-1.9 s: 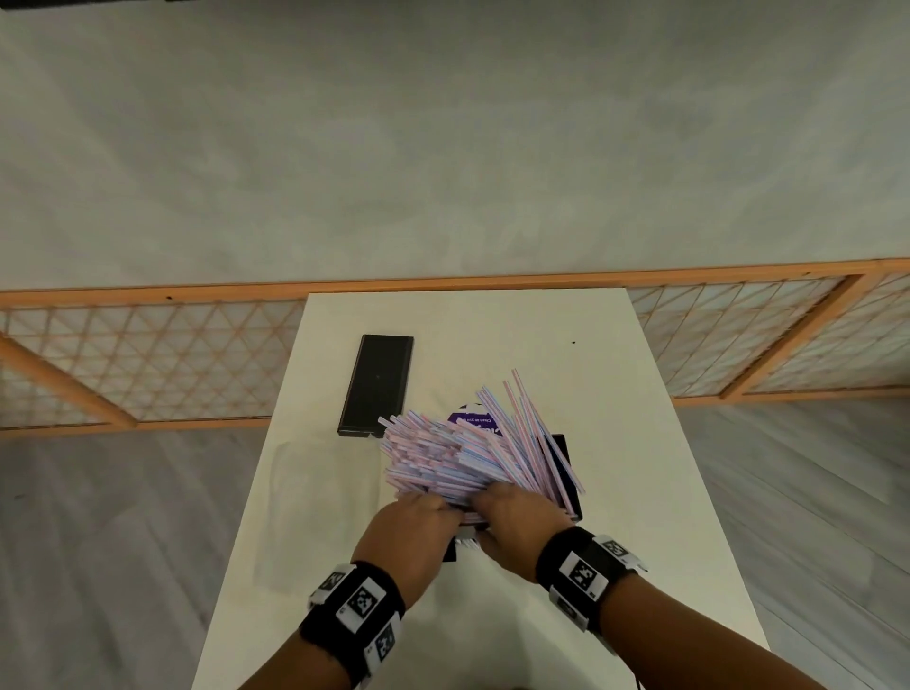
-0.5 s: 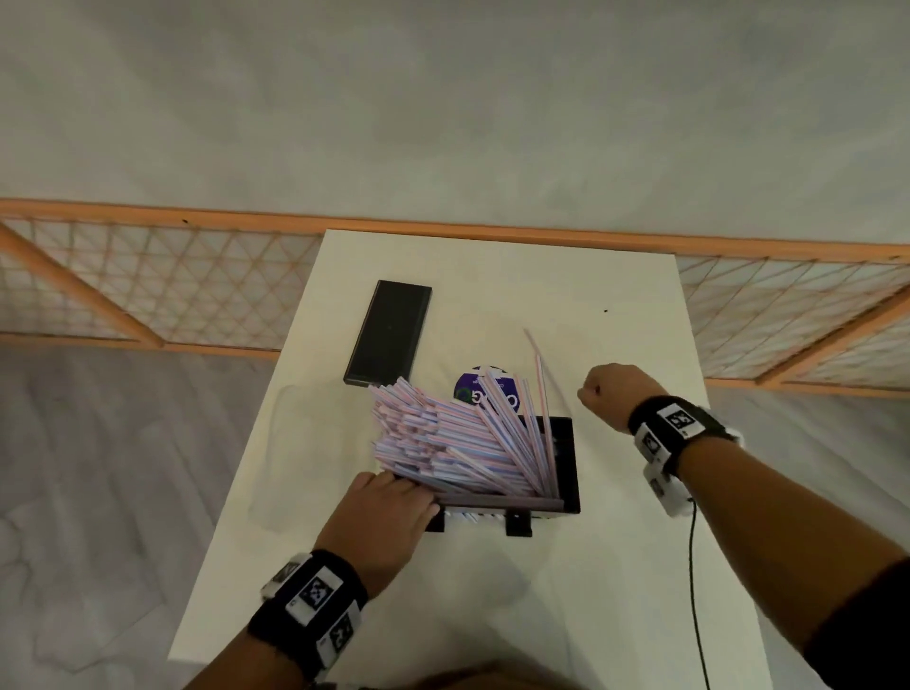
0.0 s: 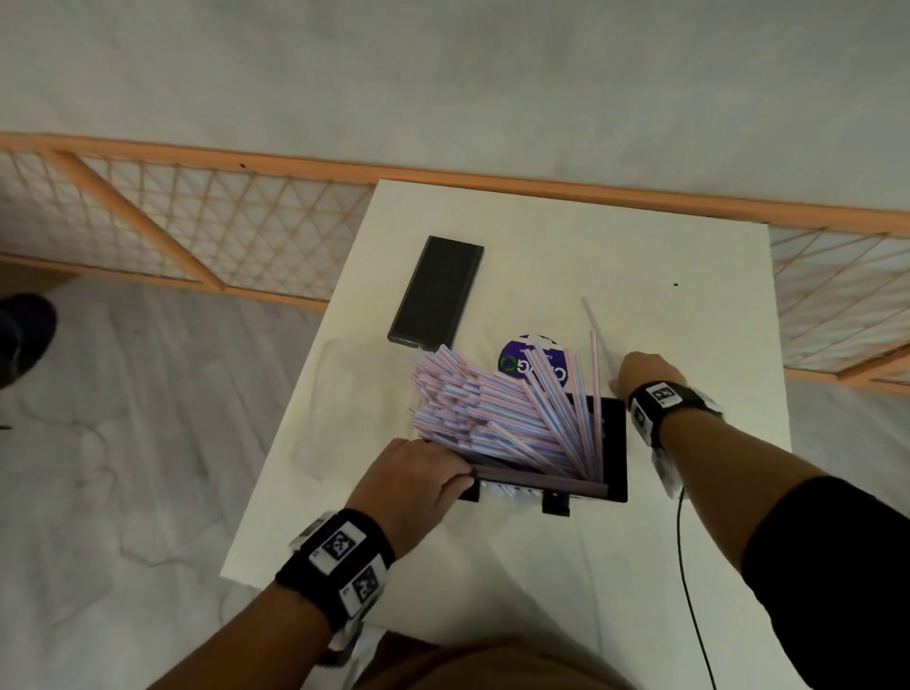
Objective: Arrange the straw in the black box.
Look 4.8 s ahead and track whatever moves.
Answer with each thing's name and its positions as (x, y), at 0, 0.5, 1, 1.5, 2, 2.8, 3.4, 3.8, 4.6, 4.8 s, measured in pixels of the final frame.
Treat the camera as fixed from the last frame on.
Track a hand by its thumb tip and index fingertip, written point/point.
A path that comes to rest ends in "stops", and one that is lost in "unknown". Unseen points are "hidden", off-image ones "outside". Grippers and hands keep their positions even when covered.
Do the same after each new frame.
bundle of striped straws: (500, 420) (500, 420) (500, 420) (493, 413) (490, 412) (485, 408) (498, 408) (500, 404) (496, 402) (498, 395)
single striped straw: (600, 339) (618, 267) (494, 479) hidden hidden hidden hidden hidden hidden hidden
left hand: (466, 475)/(464, 478) (464, 469)/(468, 464) (445, 461)/(419, 417) (436, 449)/(447, 447) (445, 455)/(442, 447) (463, 462)/(432, 438) (461, 465)/(463, 447) (466, 465)/(475, 462) (452, 460)/(452, 435) (473, 473)/(481, 459)
right hand: (622, 382)/(630, 384) (642, 346)/(651, 352) (552, 494)/(558, 491) (549, 477)/(553, 485) (499, 486)/(523, 477) (509, 479)/(504, 449) (492, 487)/(499, 461) (499, 478)/(508, 460) (484, 486)/(495, 467) (491, 482)/(500, 464)

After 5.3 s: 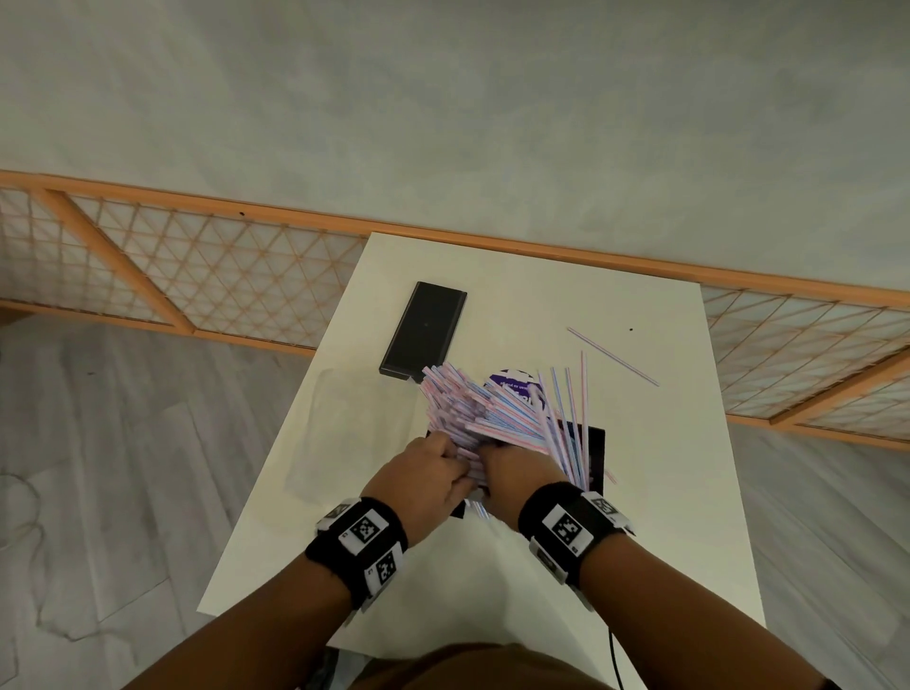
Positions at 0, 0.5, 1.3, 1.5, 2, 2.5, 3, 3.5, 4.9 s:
bundle of striped straws: (491, 420) (490, 420) (500, 429) (492, 428) (495, 416) (500, 440) stops
black box: (515, 469) (515, 469) (515, 479) (514, 478) (515, 479) (515, 477) (513, 475) (512, 501) (513, 502)
single striped straw: (613, 356) (613, 356) (613, 356) (613, 356) (613, 356) (602, 349) (596, 389) (591, 409) (567, 400)
single pink striped straw: hidden hidden hidden hidden hidden (583, 431) hidden hidden (520, 403)
left hand: (472, 476)/(465, 480) (466, 479)/(450, 477) (468, 467)/(460, 458) (457, 462)/(455, 454) (453, 455)/(453, 444) (440, 486)/(441, 473) (440, 487)/(438, 480) (432, 495)/(431, 490) (434, 499)/(431, 497)
right hand: (481, 480)/(485, 458) (481, 486)/(485, 463) (529, 423)/(545, 401) (526, 421)/(530, 412) (494, 430)/(508, 408) (625, 359)/(633, 341) (544, 430)/(564, 406) (557, 454)/(559, 445) (577, 435)/(585, 426)

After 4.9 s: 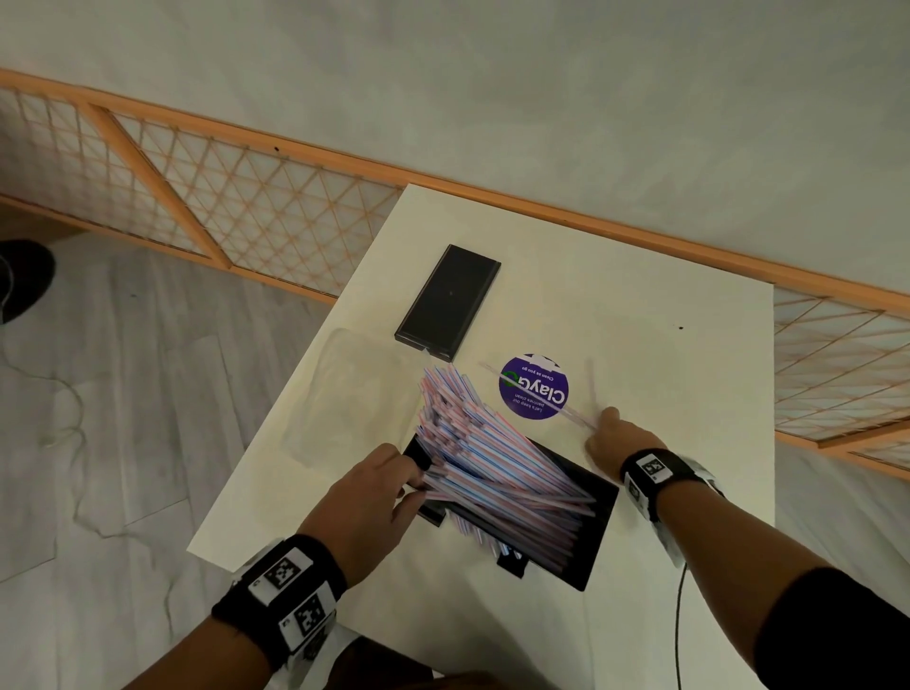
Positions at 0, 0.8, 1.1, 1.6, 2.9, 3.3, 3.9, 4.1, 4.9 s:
bundle of striped straws: (495, 469) (495, 469) (495, 469) (475, 450) (490, 443) (498, 438) (496, 441) stops
black box: (512, 505) (511, 500) (515, 484) stops
single striped straw: (593, 397) (531, 391) (565, 312) (462, 411) hidden hidden hidden hidden hidden
single pink striped straw: (537, 397) (530, 401) (560, 296) (430, 447) hidden hidden hidden hidden hidden
left hand: (424, 490)/(421, 489) (425, 487)/(419, 487) (439, 490)/(430, 486) (428, 479)/(431, 460) (498, 512)/(496, 498) (465, 491)/(479, 485) (464, 478)/(466, 477) (462, 485)/(450, 491) (459, 486)/(432, 495)
right hand: (597, 438)/(608, 429) (561, 424)/(569, 423) (594, 359)/(607, 365) (503, 455)/(506, 458) (501, 538)/(519, 501) (512, 534)/(521, 491) (518, 527)/(529, 493) (523, 531)/(525, 497) (564, 564)/(560, 573)

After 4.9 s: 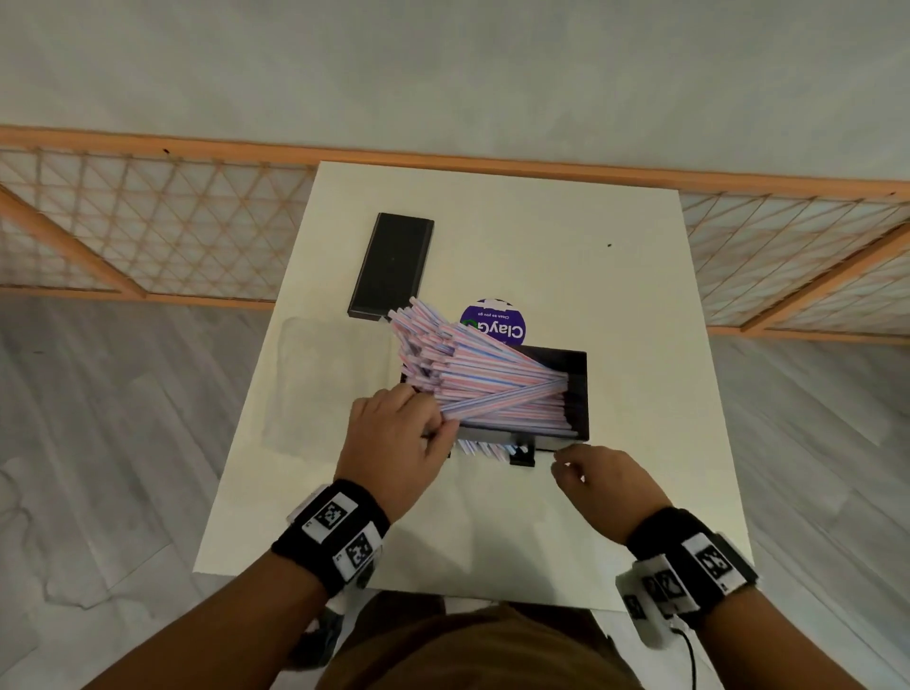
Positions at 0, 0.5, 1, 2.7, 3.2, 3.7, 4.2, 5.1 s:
bundle of striped straws: (473, 378) (476, 366) (476, 366) (476, 366) (476, 366) (476, 366) (479, 354) (475, 357)
black box: (495, 403) (495, 397) (495, 391) stops
left hand: (450, 423)/(427, 437) (454, 459)/(445, 450) (485, 445)/(472, 442) (492, 441)/(494, 439) (491, 455)/(494, 448) (525, 432)/(515, 448) (482, 447)/(484, 452) (502, 432)/(501, 452)
right hand: (558, 467)/(556, 476) (528, 471)/(523, 456) (519, 464)/(510, 446) (575, 403)/(575, 397) (576, 403)/(574, 398) (575, 404)/(575, 396) (573, 407)/(580, 409) (572, 404)/(582, 409)

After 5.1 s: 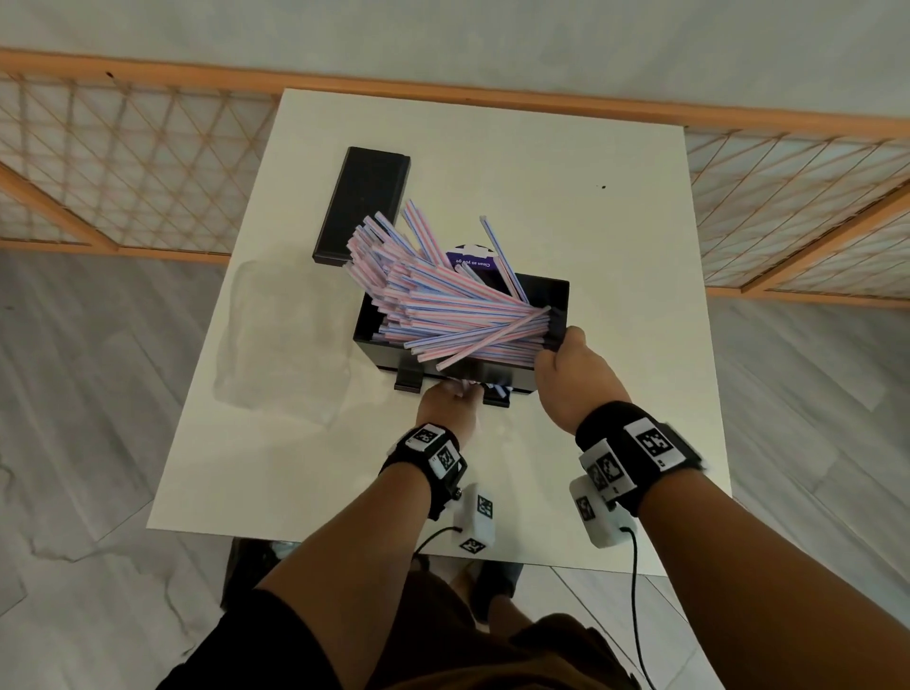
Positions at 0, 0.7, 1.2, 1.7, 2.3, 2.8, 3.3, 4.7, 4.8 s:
bundle of striped straws: (441, 299) (441, 299) (441, 299) (441, 299) (422, 291) (434, 295) (435, 289) (432, 307) (432, 307)
pair of striped straws: (459, 387) (465, 407) (505, 497) (574, 377) (460, 269) hidden hidden hidden hidden
left hand: (476, 385)/(475, 406) (472, 446)/(468, 440) (473, 545)/(451, 569) (464, 394)/(443, 408) (430, 334)/(375, 289) (417, 320)/(406, 317) (444, 348)/(448, 326) (456, 378)/(449, 360) (450, 370)/(450, 345)
right hand: (549, 353)/(560, 358) (550, 353)/(557, 361) (548, 340)/(583, 347) (490, 425)/(453, 364) (460, 292)/(457, 300) (487, 341)/(469, 314) (477, 333)/(467, 326) (488, 376)/(474, 342) (487, 372)/(473, 339)

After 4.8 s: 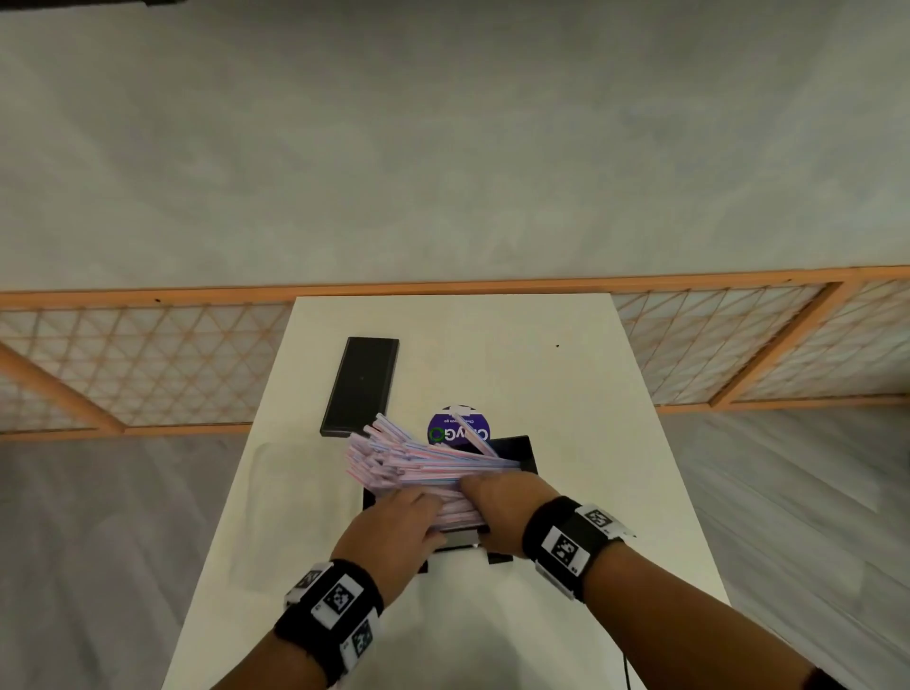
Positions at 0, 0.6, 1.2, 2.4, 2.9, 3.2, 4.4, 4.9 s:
bundle of striped straws: (427, 469) (426, 471) (426, 472) (416, 472) (415, 473) (435, 485) (420, 474) (414, 472)
left hand: (448, 532)/(445, 507) (439, 549)/(441, 527) (429, 529)/(425, 509) (428, 521)/(404, 504) (402, 514)/(399, 513) (423, 508)/(406, 469) (422, 519)/(403, 523) (412, 531)/(379, 491)
right hand: (480, 529)/(465, 497) (478, 550)/(472, 520) (478, 532)/(467, 497) (446, 503)/(438, 499) (443, 494)/(455, 502) (488, 413)/(477, 412) (435, 449)/(445, 452) (423, 521)/(428, 498)

